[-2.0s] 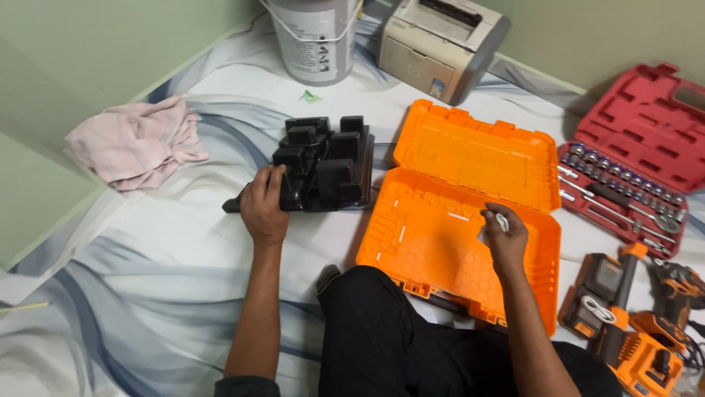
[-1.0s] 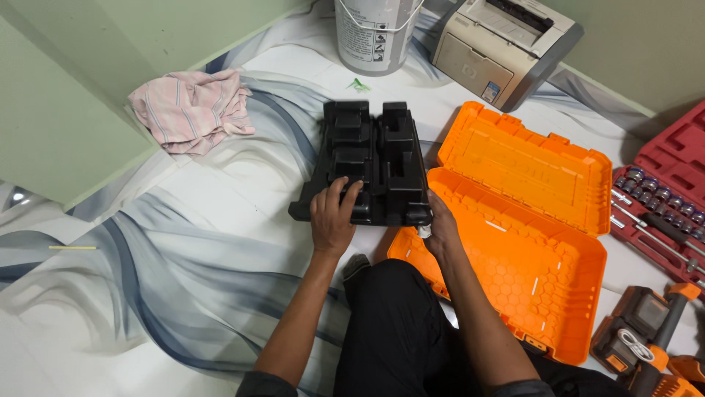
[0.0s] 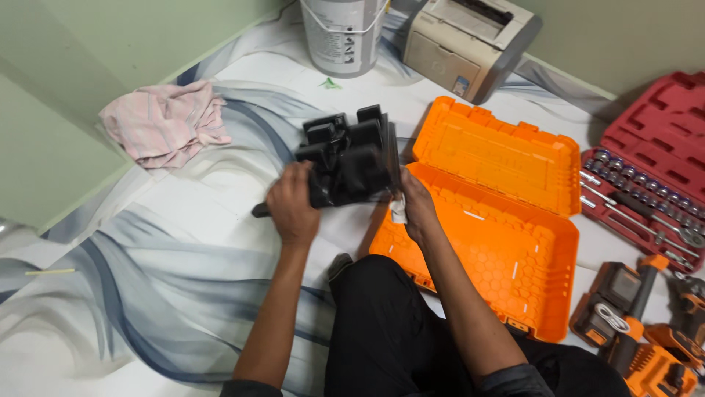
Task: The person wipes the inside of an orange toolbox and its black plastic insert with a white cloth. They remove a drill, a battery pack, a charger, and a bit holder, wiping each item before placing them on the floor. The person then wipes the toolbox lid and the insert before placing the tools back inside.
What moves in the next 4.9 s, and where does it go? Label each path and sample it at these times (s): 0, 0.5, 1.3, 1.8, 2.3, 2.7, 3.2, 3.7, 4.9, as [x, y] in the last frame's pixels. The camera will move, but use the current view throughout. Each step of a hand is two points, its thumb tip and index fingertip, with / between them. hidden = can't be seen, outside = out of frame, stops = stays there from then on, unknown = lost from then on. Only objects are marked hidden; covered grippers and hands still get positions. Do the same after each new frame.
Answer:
black plastic insert tray: [339, 163] [497, 131] [556, 220] [561, 229] [555, 215] [562, 209] [545, 214] [544, 223] [545, 225]
white cloth: [398, 210] [581, 229] [623, 175] [498, 158] [538, 164] [508, 174] [636, 200] [697, 201] [662, 230]
left hand: [306, 189]/[305, 161] [387, 159]/[375, 143] [466, 198]/[464, 193] [467, 196]/[462, 195] [460, 192]/[455, 187] [456, 190]/[456, 189] [450, 188]/[450, 187] [451, 188]/[445, 188] [456, 189]/[454, 190]
right hand: [402, 171]/[389, 166] [582, 237]/[594, 213] [609, 176]/[633, 173] [500, 169]/[499, 154] [538, 182]/[541, 165] [505, 188]/[505, 175] [646, 213]/[644, 191] [696, 227]/[694, 202] [660, 241]/[669, 227]

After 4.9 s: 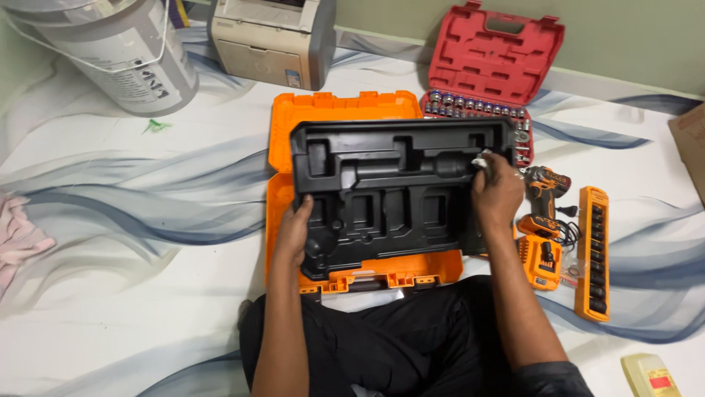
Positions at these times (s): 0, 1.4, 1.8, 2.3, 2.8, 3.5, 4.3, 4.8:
black plastic insert tray: [401, 194] [404, 193] [407, 188] [399, 181] [385, 172] [378, 179] [371, 215] [364, 225]
white cloth: [481, 161] [317, 216] [336, 252] [322, 247] [337, 253] [416, 217] [471, 230] [455, 240]
left hand: [309, 197]/[313, 195] [296, 194]/[321, 201] [294, 195]/[305, 196] [289, 193]/[301, 197] [282, 192]/[297, 193] [274, 192]/[298, 193] [274, 205]/[270, 214] [268, 235]/[262, 225]
right hand: [484, 171]/[485, 156] [319, 233]/[317, 225] [345, 239]/[330, 233] [340, 271]/[326, 265] [352, 264]/[335, 254] [434, 230]/[414, 217] [459, 210]/[463, 202] [443, 218]/[456, 204]

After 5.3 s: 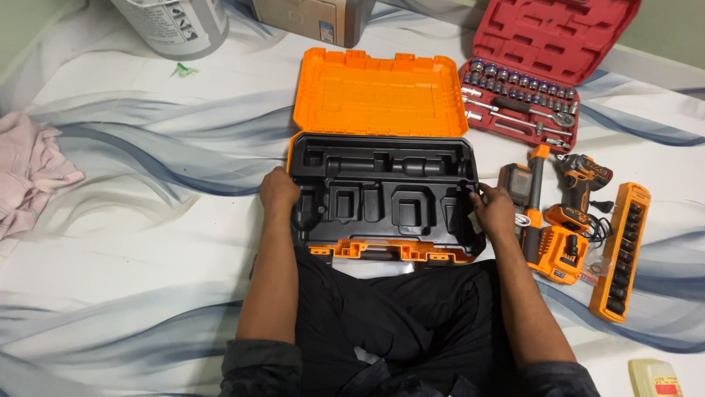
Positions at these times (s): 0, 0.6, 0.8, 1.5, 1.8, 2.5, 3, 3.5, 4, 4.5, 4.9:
white cloth: [476, 221] [476, 220] [476, 220] [481, 220] [480, 217] [470, 209] [462, 203] [448, 167] [405, 163] hidden hidden
left hand: [290, 186]/[285, 177] [292, 182]/[288, 175] [292, 181]/[287, 172] [292, 189]/[286, 182] [299, 183]/[290, 176] [364, 249]/[369, 209] [393, 253]/[388, 210] [416, 262]/[402, 223] stops
right hand: [471, 194]/[481, 184] [468, 194]/[480, 181] [468, 195]/[480, 179] [469, 198]/[484, 191] [469, 192]/[485, 184] [417, 257]/[415, 222] [474, 185]/[467, 183] [454, 171]/[459, 159] [415, 171]/[412, 164] [423, 145]/[416, 144] [458, 148]/[450, 150]

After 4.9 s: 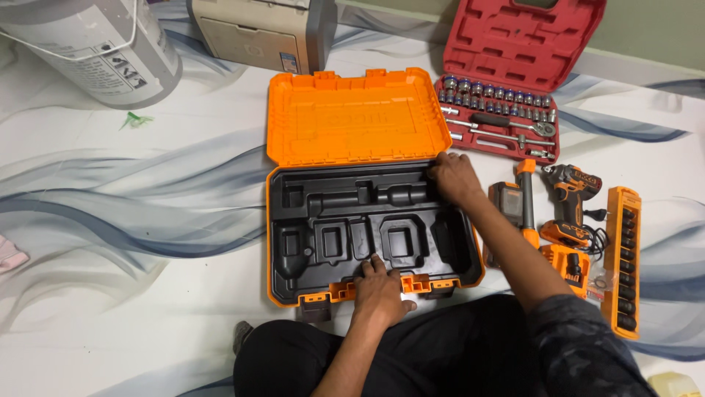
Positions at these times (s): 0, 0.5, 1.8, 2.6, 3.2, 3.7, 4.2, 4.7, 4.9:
orange toolbox: [366, 174] [366, 174] [366, 174] [366, 174] [366, 174] [361, 186] stops
white cloth: hidden hidden [456, 262] [445, 277] [462, 203] [449, 150] [444, 141] [447, 145] [474, 137]
left hand: [415, 307]/[391, 271] [414, 306]/[390, 266] [378, 275]/[381, 263] [371, 272]/[372, 266] [374, 264]/[357, 240] [266, 159]/[263, 158] [227, 143]/[243, 147] [228, 147]/[240, 146] [229, 151]/[238, 143]
right hand: [440, 174]/[432, 177] [438, 194]/[434, 193] [455, 259]/[460, 263] [442, 294]/[446, 269] [456, 188]/[458, 207] [436, 152]/[442, 157] [431, 138]/[436, 135] [436, 140]/[446, 140] [465, 122]/[462, 129]

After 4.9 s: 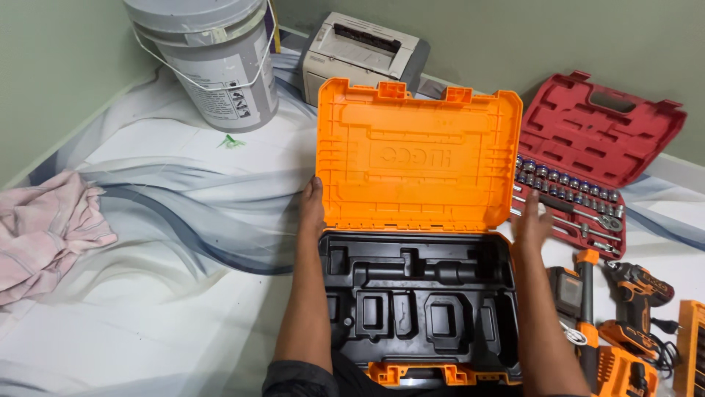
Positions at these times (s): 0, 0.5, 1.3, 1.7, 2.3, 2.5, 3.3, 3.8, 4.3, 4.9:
white cloth: [539, 210] [456, 190] [327, 205] [396, 206] [491, 135] [437, 134] [351, 143] [530, 103] [498, 196] [428, 204]
right hand: [532, 194]/[527, 200] [452, 183]/[459, 185] [330, 214]/[321, 203] [394, 219]/[390, 212] [482, 131]/[493, 130] [420, 125]/[427, 125] [341, 162]/[330, 150] [521, 129]/[515, 108] [493, 214]/[486, 204] [417, 220]/[411, 215]

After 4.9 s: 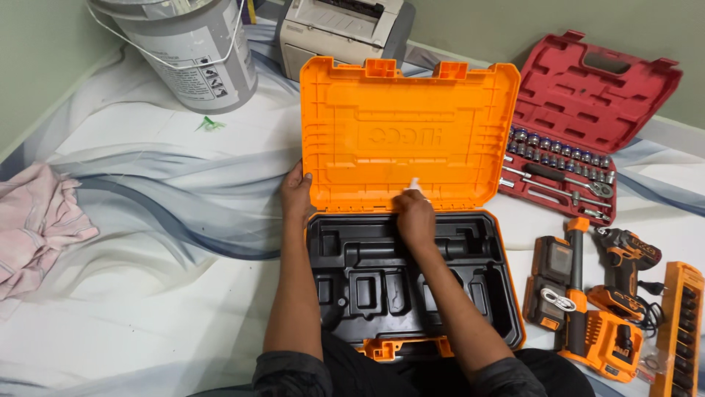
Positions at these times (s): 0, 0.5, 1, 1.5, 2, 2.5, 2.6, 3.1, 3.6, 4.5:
white cloth: [414, 187] [383, 192] [450, 240] [512, 285] [510, 288] [512, 288] [510, 289] [501, 272] [541, 300] [652, 394]
left hand: [310, 172]/[307, 155] [309, 176]/[304, 158] [311, 179]/[311, 155] [323, 164]/[324, 141] [320, 169]/[320, 148] [313, 178]/[315, 168] [313, 171]/[308, 162] [430, 243]/[421, 224] [531, 302]/[532, 291] [619, 346]/[611, 328]
right hand: [404, 205]/[398, 199] [388, 217]/[375, 208] [511, 238]/[511, 247] [497, 246]/[508, 246] [495, 251]/[506, 247] [496, 252]/[505, 247] [496, 252]/[505, 248] [513, 253]/[505, 246] [557, 303]/[549, 290] outside/[658, 378]

